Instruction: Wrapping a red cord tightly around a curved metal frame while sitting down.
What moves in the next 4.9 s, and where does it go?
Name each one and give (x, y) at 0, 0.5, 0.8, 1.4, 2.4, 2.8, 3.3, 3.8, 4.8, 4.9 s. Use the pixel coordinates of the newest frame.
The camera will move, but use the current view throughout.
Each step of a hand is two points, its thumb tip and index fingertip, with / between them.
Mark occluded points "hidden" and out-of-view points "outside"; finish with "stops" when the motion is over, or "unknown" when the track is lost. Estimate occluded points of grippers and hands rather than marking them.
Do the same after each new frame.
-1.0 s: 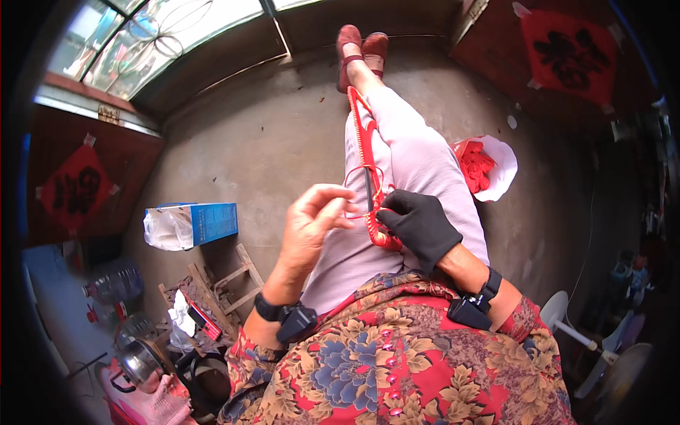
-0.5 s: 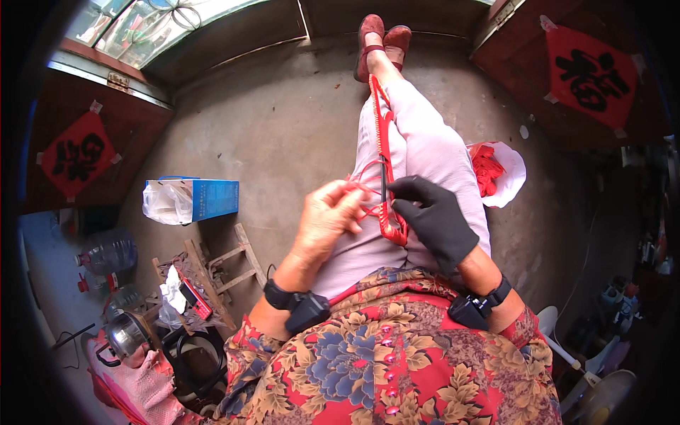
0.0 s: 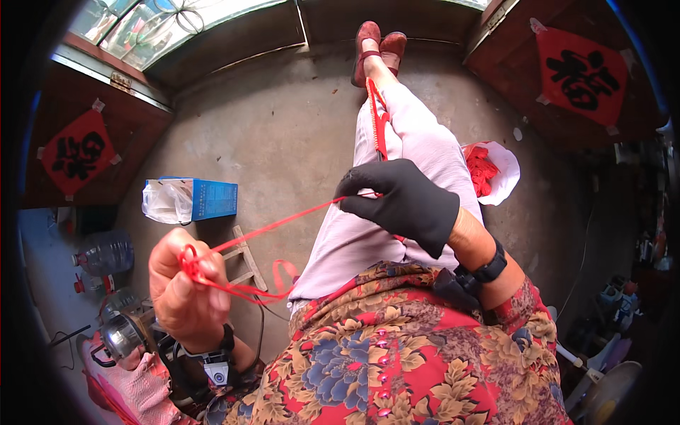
red cord: (218, 266) (373, 198) (373, 191) (399, 179) (367, 234) (429, 210) (393, 188) (329, 185) (369, 204) (354, 207)
curved metal frame with red wrapping: (379, 143) (379, 143) (379, 143) (379, 143) (378, 161) (387, 162) stops
left hand: (181, 276)/(192, 261) (391, 214)/(376, 186) (352, 198)/(354, 190) (357, 186)/(352, 171) (341, 222)/(346, 222) (340, 228)/(347, 242) (377, 200)/(381, 186) (287, 180)/(296, 175) (386, 217)/(374, 193) (368, 222)/(358, 198)
right hand: (349, 214)/(347, 196) (416, 203)/(411, 216) (438, 168)/(433, 157) (407, 184)/(408, 179) (371, 237)/(381, 223) (463, 189)/(461, 161) (395, 191)/(400, 172) (428, 175)/(433, 153) (420, 214)/(419, 222) (436, 193)/(431, 190)

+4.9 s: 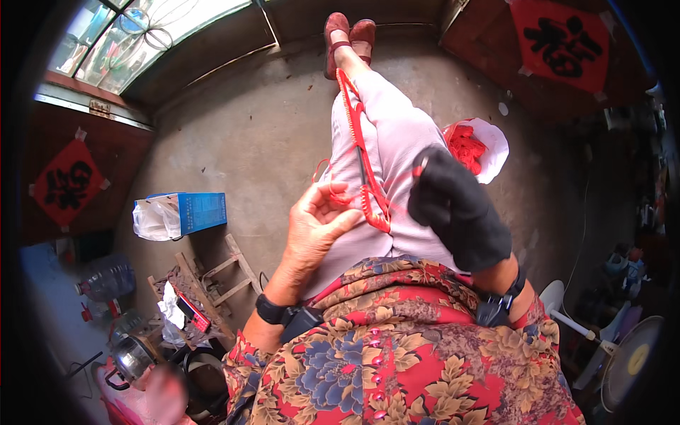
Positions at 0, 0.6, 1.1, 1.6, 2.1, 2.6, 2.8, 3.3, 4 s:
red cord: (338, 198) (368, 181) (481, 246) (385, 212) (430, 173) (364, 175) (376, 180) (381, 185) (355, 189)
curved metal frame with red wrapping: (359, 151) (367, 145) (368, 139) (363, 148) (371, 147) (368, 145) stops
left hand: (356, 213)/(344, 188) (358, 181)/(354, 160) (328, 159)/(384, 157) (330, 216)/(335, 213) (293, 187)/(315, 166) (368, 190)/(371, 178) (366, 191)/(365, 187) (343, 186)/(350, 180) (341, 178)/(344, 178)
right hand: (423, 178)/(417, 175) (377, 180)/(373, 174) (525, 203)/(491, 169) (369, 226)/(373, 216) (451, 172)/(435, 146) (373, 186)/(376, 165) (381, 182)/(382, 166) (420, 157)/(417, 146) (396, 166)/(395, 154)

